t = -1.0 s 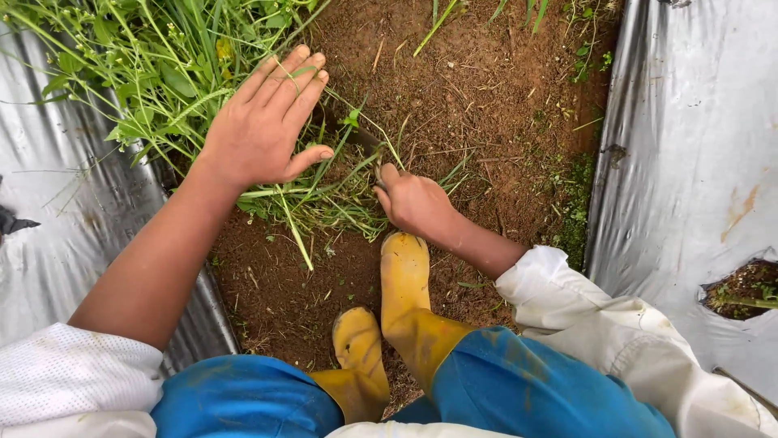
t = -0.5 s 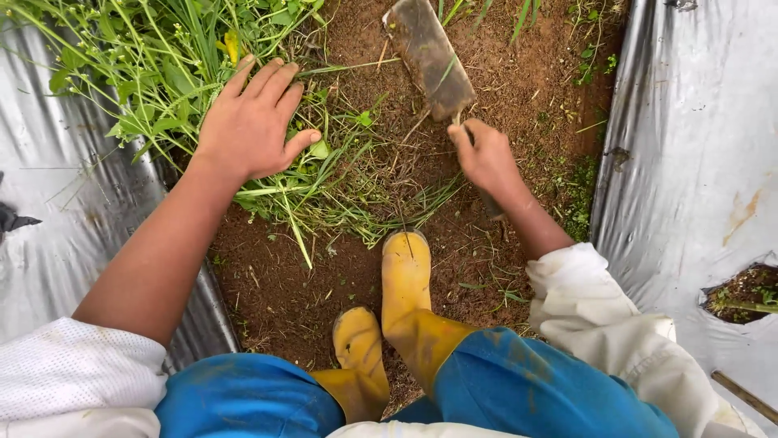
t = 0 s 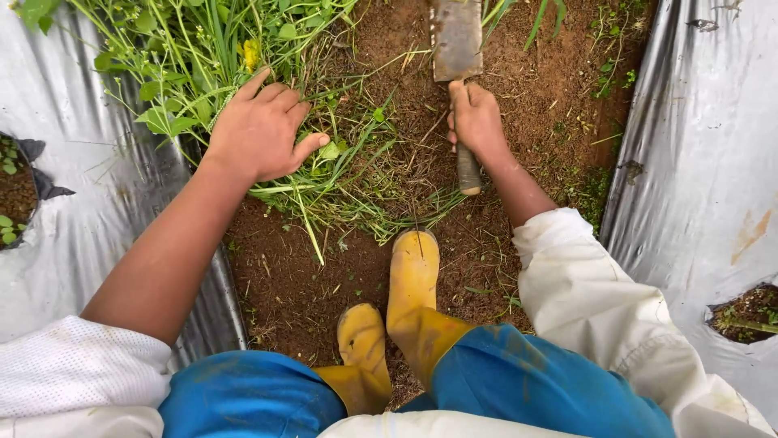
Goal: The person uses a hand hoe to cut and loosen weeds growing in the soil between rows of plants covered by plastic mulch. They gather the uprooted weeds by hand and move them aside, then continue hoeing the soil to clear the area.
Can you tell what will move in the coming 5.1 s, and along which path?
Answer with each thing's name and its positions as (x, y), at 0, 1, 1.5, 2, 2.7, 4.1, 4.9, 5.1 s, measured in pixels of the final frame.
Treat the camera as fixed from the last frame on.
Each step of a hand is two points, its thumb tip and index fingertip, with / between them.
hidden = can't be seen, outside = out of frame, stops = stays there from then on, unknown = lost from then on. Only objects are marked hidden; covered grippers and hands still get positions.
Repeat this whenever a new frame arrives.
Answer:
cleaver-like hand hoe with wooden handle: (458, 63) (421, 105) (450, 109) (606, 80) (487, 128) (427, 44) (414, 50) (403, 60)
bunch of green weeds: (246, 88) (234, 95) (249, 92) (249, 93) (248, 94) (252, 129) stops
left hand: (331, 139)/(309, 104) (312, 150)/(295, 119) (305, 140)/(290, 121) (303, 140)/(287, 119) (305, 139)/(275, 99) (309, 177)/(283, 107) (311, 170)/(275, 114) (309, 167)/(275, 117)
right hand: (452, 87)/(451, 109) (447, 154)/(456, 162) (448, 163)/(453, 177) (605, 143)/(625, 156) (492, 175)/(486, 195) (438, 76)/(444, 105) (427, 85)/(433, 111) (427, 92)/(436, 115)

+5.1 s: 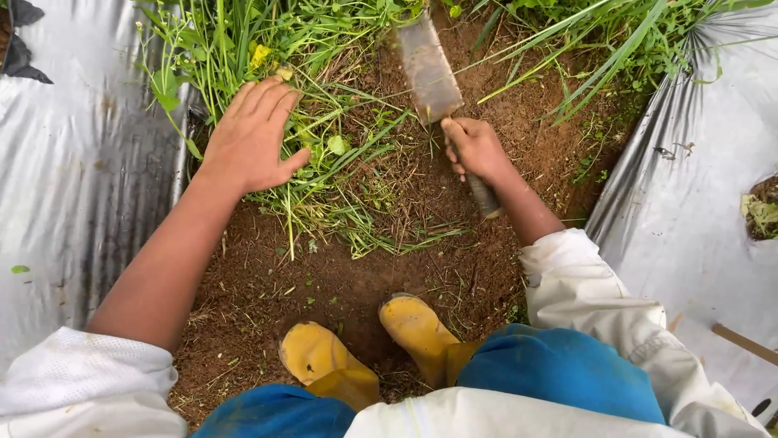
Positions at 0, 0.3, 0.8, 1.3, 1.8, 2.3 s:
cleaver-like hand hoe with wooden handle: (435, 88) (431, 84) (410, 104) (509, 61) (426, 78) (460, 73)
bunch of green weeds: (267, 97) (267, 100) (263, 109) (260, 129) (260, 145) (258, 165)
left hand: (314, 152)/(295, 91) (315, 152)/(296, 95) (314, 149)/(292, 114) (309, 160)/(288, 131) (308, 177)/(287, 149) (307, 197)/(282, 164)
right hand: (446, 124)/(448, 146) (437, 117)/(441, 142) (423, 145)/(424, 167) (501, 92)/(484, 111) (435, 113)/(433, 136) (449, 100)/(447, 123)

